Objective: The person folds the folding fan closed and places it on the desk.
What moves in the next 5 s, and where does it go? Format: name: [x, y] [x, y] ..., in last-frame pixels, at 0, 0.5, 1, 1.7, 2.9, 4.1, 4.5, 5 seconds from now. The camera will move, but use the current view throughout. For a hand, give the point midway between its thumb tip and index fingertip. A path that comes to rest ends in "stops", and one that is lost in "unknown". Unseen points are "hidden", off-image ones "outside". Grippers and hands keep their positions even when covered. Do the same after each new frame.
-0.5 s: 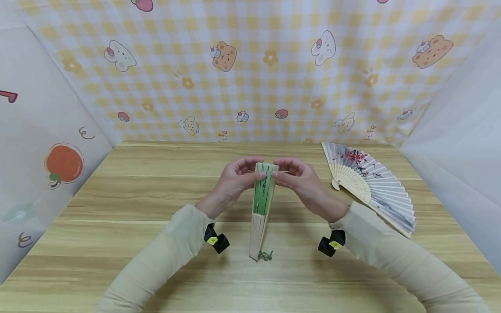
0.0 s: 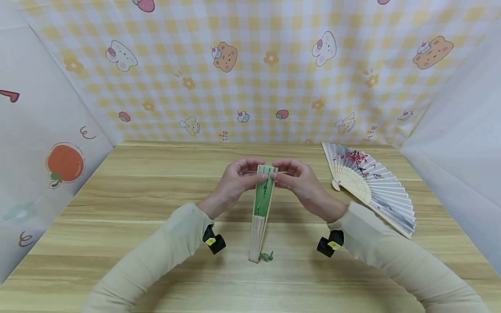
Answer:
green folding fan: [261, 211] [261, 206] [244, 197] [233, 188] [230, 194] [231, 197] stops
left hand: [262, 170] [257, 166] [241, 155] [230, 148] [227, 160] [226, 169] [226, 168] [227, 160]
right hand: [270, 170] [266, 164] [247, 153] [235, 149] [235, 162] [236, 166] [238, 165] [245, 165]

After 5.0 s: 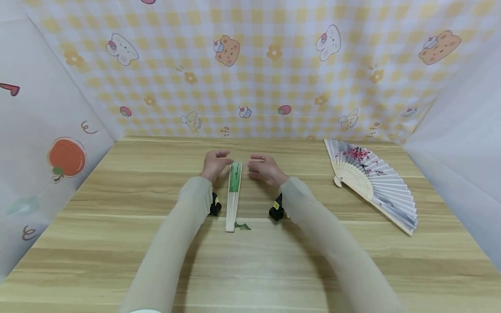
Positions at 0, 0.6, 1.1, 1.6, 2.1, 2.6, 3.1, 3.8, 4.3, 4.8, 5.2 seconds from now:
left hand: [228, 156] [247, 152] [278, 165] [311, 187] [330, 192] [338, 184] [338, 180] [337, 177] [339, 180] [338, 184] [337, 186]
right hand: [247, 161] [271, 165] [300, 173] [343, 177] [384, 183] [415, 203] [434, 217] [428, 221] [427, 222] unknown

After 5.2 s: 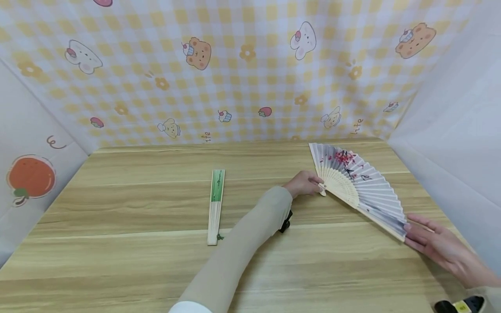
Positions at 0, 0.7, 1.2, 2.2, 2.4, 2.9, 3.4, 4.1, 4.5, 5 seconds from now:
white folding fan with red blossoms: [357, 183] [357, 185] [355, 187] [343, 188] [339, 188] [329, 189] [320, 190] [307, 192] [304, 192] [301, 193]
left hand: [322, 188] [321, 191] [320, 194] [309, 198] [305, 199] [297, 201] [291, 204] [281, 210] [279, 213] [279, 218]
right hand: [409, 225] [408, 225] [408, 227] [397, 224] [394, 223] [386, 223] [380, 221] [369, 219] [365, 216] [362, 218]

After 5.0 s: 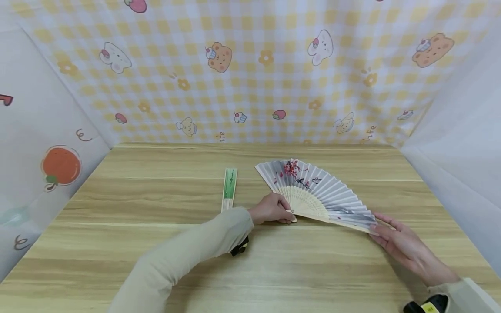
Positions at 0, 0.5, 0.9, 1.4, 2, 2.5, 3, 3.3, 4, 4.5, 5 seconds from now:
left hand: [290, 217] [290, 219] [290, 221] [283, 199] [277, 169] [270, 166] [271, 168] [270, 170] stops

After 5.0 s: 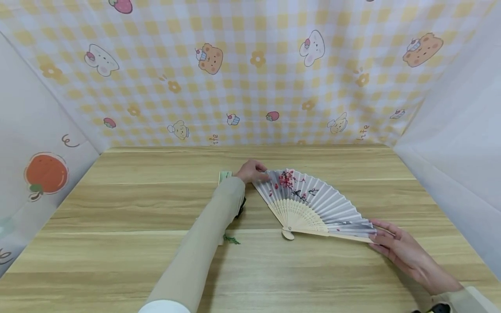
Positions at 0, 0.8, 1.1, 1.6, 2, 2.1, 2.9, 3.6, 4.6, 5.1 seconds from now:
white folding fan with red blossoms: [307, 203] [306, 204] [306, 202] [307, 204] [306, 210] [306, 211] [305, 205] [300, 196] [287, 185] [284, 179]
left hand: [266, 175] [265, 174] [265, 172] [262, 175] [259, 183] [258, 185] [250, 184] [239, 180] [223, 176] [217, 176]
right hand: [371, 229] [373, 231] [375, 230] [378, 230] [379, 227] [380, 227] [385, 221] [382, 212] [367, 200] [364, 193]

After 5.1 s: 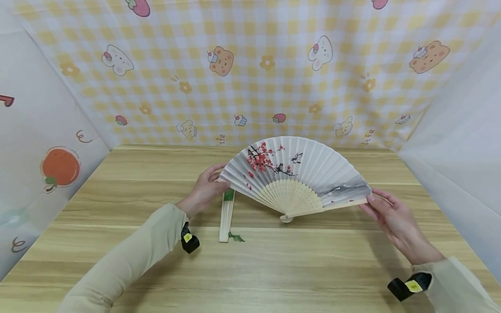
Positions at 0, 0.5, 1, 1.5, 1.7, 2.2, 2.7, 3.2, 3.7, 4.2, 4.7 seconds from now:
white folding fan with red blossoms: [290, 179] [286, 177] [281, 171] [281, 173] [280, 174] [280, 173] [280, 177] [279, 181] [278, 184] [277, 189] [277, 191]
left hand: [224, 175] [218, 170] [214, 168] [213, 167] [213, 166] [213, 165] [217, 167] [220, 167] [222, 167] [227, 168] [231, 165]
right hand: [368, 195] [360, 192] [355, 186] [351, 182] [350, 180] [349, 176] [343, 173] [339, 171] [335, 169] [327, 168] [321, 164]

